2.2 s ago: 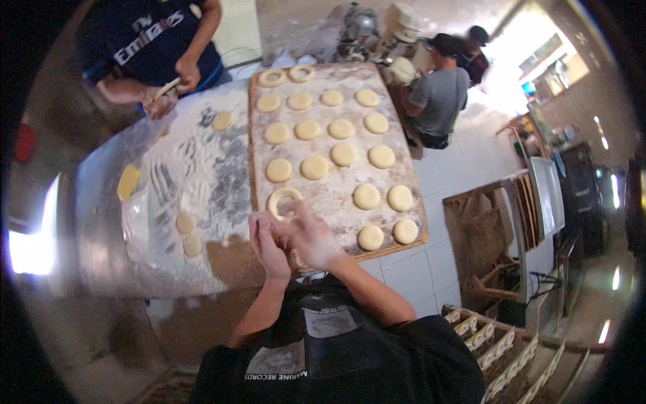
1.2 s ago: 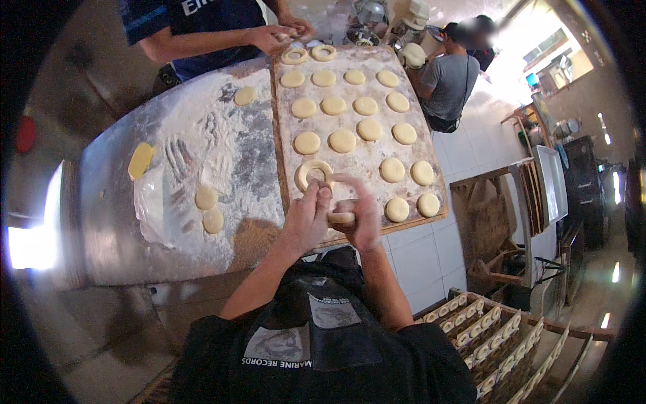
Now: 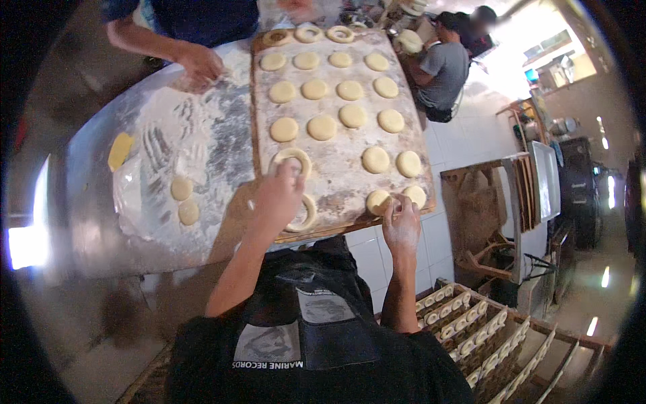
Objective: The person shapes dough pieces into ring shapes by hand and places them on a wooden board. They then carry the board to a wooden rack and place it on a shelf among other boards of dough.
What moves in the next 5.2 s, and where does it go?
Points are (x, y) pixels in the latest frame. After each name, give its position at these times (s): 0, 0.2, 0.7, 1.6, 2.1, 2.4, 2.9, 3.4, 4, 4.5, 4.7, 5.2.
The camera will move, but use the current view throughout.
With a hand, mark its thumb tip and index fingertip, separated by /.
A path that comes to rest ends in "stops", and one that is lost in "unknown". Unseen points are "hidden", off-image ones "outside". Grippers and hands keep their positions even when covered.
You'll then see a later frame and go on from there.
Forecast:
pale dough piece: (376, 160) (376, 157) (207, 174) (159, 164) (144, 182) (182, 189) (264, 196) (352, 205) (343, 202) stops
pale dough piece: (378, 202) (372, 202) (228, 152) (208, 186) stops
pale dough piece: (409, 164) (409, 164) (409, 164) (409, 164) (409, 164) (409, 164) (409, 164) (409, 164) (409, 164) (412, 162) (410, 164) (181, 154)
pale dough piece: (414, 197) (414, 197) (414, 197) (414, 197) (414, 197) (414, 197) (414, 197) (414, 197) (414, 197) (416, 193) (409, 202) (197, 140)
left hand: (310, 178)/(293, 161) (383, 162)/(372, 151) (225, 173)/(218, 165) (176, 167)/(171, 158) (165, 175)/(168, 169) (198, 172)/(189, 163) (252, 171)/(257, 167) (332, 168)/(316, 158) (333, 197)/(312, 167) (410, 168)/(402, 157) (417, 168)/(415, 158) (187, 156)/(182, 146)
right hand: (379, 204)/(394, 196) (367, 202)/(378, 194) (236, 147)/(233, 132) (176, 149)/(173, 126) (165, 157)/(170, 147) (187, 154)/(195, 141) (288, 171)/(270, 149) (392, 175)/(371, 161) (350, 201)/(370, 164) (409, 197)/(418, 190) (413, 198)/(417, 184) (215, 148)/(215, 135)

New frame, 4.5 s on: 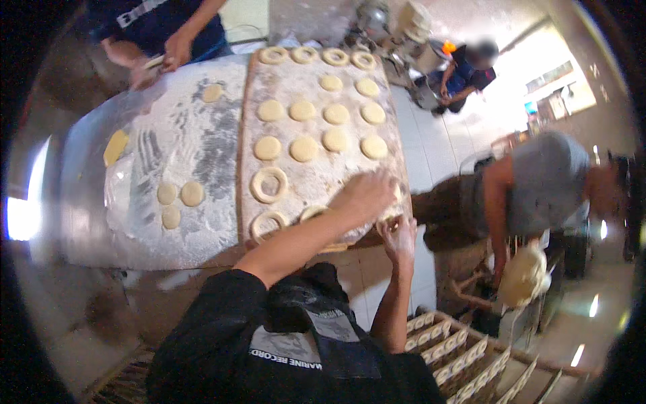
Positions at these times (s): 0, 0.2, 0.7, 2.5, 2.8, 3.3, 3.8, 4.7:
pale dough piece: (392, 190) (388, 192) (170, 161) (162, 167) stops
pale dough piece: (394, 221) (385, 230) (187, 150) (171, 197) (237, 196) (328, 194) (331, 177) (313, 184)
left hand: (390, 196)/(383, 185) (395, 197)/(394, 187) (176, 163)/(172, 154) (175, 179)/(187, 178) (228, 170)/(237, 167) (314, 172)/(313, 170) (319, 144)/(307, 143) (278, 149)/(260, 135)
right hand: (387, 225)/(397, 218) (389, 226)/(394, 213) (202, 159)/(203, 147) (186, 169)/(186, 153) (262, 175)/(263, 148) (343, 173)/(333, 152) (341, 149)/(329, 148) (322, 156)/(329, 142)

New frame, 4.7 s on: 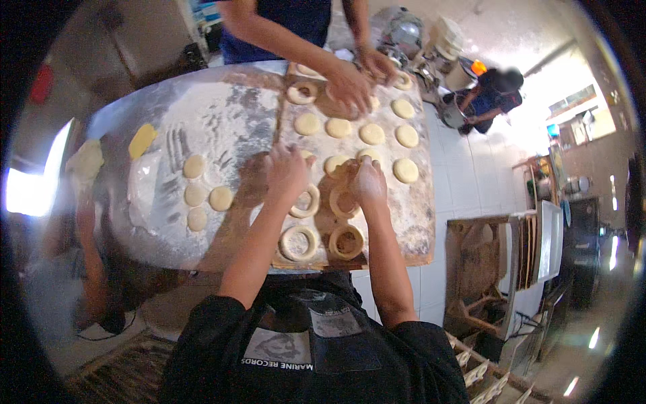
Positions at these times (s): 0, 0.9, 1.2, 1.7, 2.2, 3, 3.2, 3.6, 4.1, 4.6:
pale dough piece: (302, 160) (195, 163) (199, 165) (206, 168) (213, 171) stops
pale dough piece: (336, 166) (224, 149) (200, 149) (168, 170) (163, 179) (310, 236) (361, 237) (405, 240) (410, 243) (388, 241)
left hand: (313, 163)/(296, 147) (212, 169)/(209, 161) (199, 159)/(201, 152) (173, 172)/(167, 154) (149, 175)/(157, 168) (294, 203)/(302, 208) (353, 214)/(353, 215) (400, 222)/(396, 223) (420, 229)/(408, 221) (387, 221)/(376, 194)
right hand: (356, 173)/(363, 160) (233, 151)/(238, 138) (211, 156)/(216, 138) (181, 179)/(180, 147) (189, 188)/(179, 162) (327, 213)/(323, 188) (378, 227)/(372, 202) (424, 247)/(418, 210) (436, 238)/(423, 216) (405, 229)/(427, 218)

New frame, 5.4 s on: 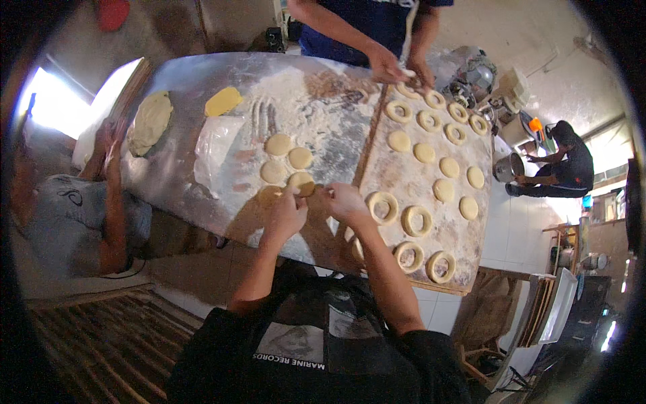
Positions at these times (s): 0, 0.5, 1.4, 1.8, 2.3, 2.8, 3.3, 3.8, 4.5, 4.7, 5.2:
pale dough piece: (301, 184) (291, 179) (292, 155) (342, 189) (455, 259) (477, 279) (462, 273) stops
pale dough piece: (300, 158) (300, 158) (300, 158) (300, 158) (300, 158) (300, 158) (300, 158) (300, 158) (293, 155) (285, 151) (262, 155)
left hand: (307, 202)/(299, 191) (289, 184)/(286, 180) (282, 156)/(291, 157) (337, 175)/(340, 179) (449, 239)/(447, 237) (488, 264)/(480, 258) (462, 267)/(470, 234) (421, 233)/(420, 212) (279, 164)/(279, 158) (280, 157)/(282, 153) (268, 153)/(263, 143)
right hand: (325, 193)/(333, 186) (292, 186)/(302, 168) (295, 162)/(302, 147) (349, 187)/(358, 165) (471, 255)/(468, 237) (493, 271)/(488, 258) (471, 273)/(484, 269) (456, 240)/(464, 231) (295, 159)/(308, 148) (286, 160)/(299, 143) (271, 157)/(277, 134)

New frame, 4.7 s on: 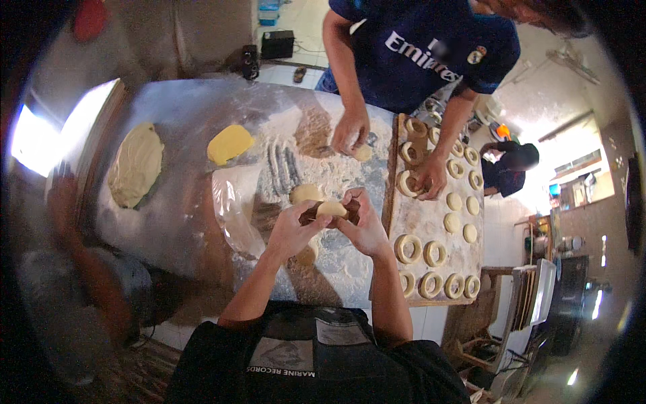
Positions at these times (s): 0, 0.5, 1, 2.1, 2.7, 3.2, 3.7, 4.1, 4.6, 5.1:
pale dough piece: (331, 209) (314, 218) (342, 227) (474, 261) (451, 258) (454, 259) stops
pale dough piece: (308, 251) (308, 251) (308, 251) (308, 251) (308, 251) (308, 251) (303, 250) (301, 242) (295, 235) (321, 241)
left hand: (329, 218)/(323, 209) (313, 213)/(309, 203) (332, 218)/(337, 218) (478, 257)/(472, 251) (459, 236)/(453, 214) (447, 254)/(448, 228) (290, 256)/(282, 252) (300, 251)/(293, 243) (284, 233)/(282, 217) (303, 230)/(307, 225)
right hand: (334, 219)/(346, 202) (328, 223)/(326, 194) (350, 224)/(353, 200) (486, 256)/(483, 244) (465, 243)/(480, 236) (453, 251)/(475, 235) (310, 249)/(316, 236) (308, 250)/(314, 233) (306, 240)/(298, 214) (343, 226)/(329, 207)

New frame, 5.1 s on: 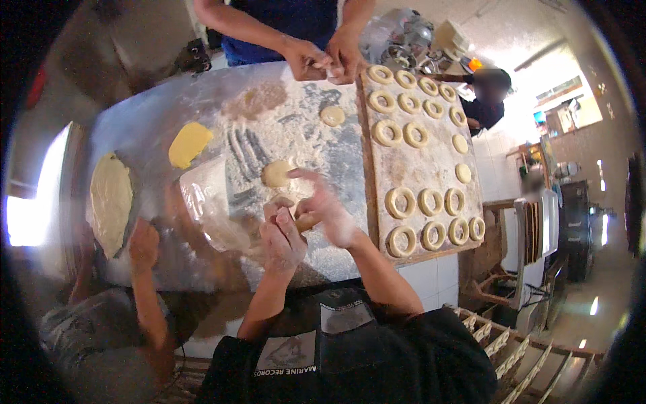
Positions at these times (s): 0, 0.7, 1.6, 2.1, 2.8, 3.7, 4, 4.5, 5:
pale dough piece: (301, 220) (443, 203) (472, 201) stops
pale dough piece: (463, 173) (463, 173) (463, 173) (463, 173) (340, 171) (300, 186) (293, 194) (314, 200) (417, 192)
left hand: (277, 214)/(282, 208) (446, 190)/(443, 188) (473, 178)/(464, 155) (463, 186)/(457, 162) (313, 218)/(306, 209) (305, 198)/(301, 188) (298, 206)/(290, 191) (298, 194)/(296, 184) (401, 183)/(399, 182)
right hand: (317, 200)/(298, 183) (482, 203)/(467, 177) (478, 190)/(491, 182) (468, 194)/(478, 179) (344, 168)/(336, 150) (313, 197)/(314, 171) (301, 187)/(301, 165) (333, 184)/(327, 167) (427, 186)/(409, 172)

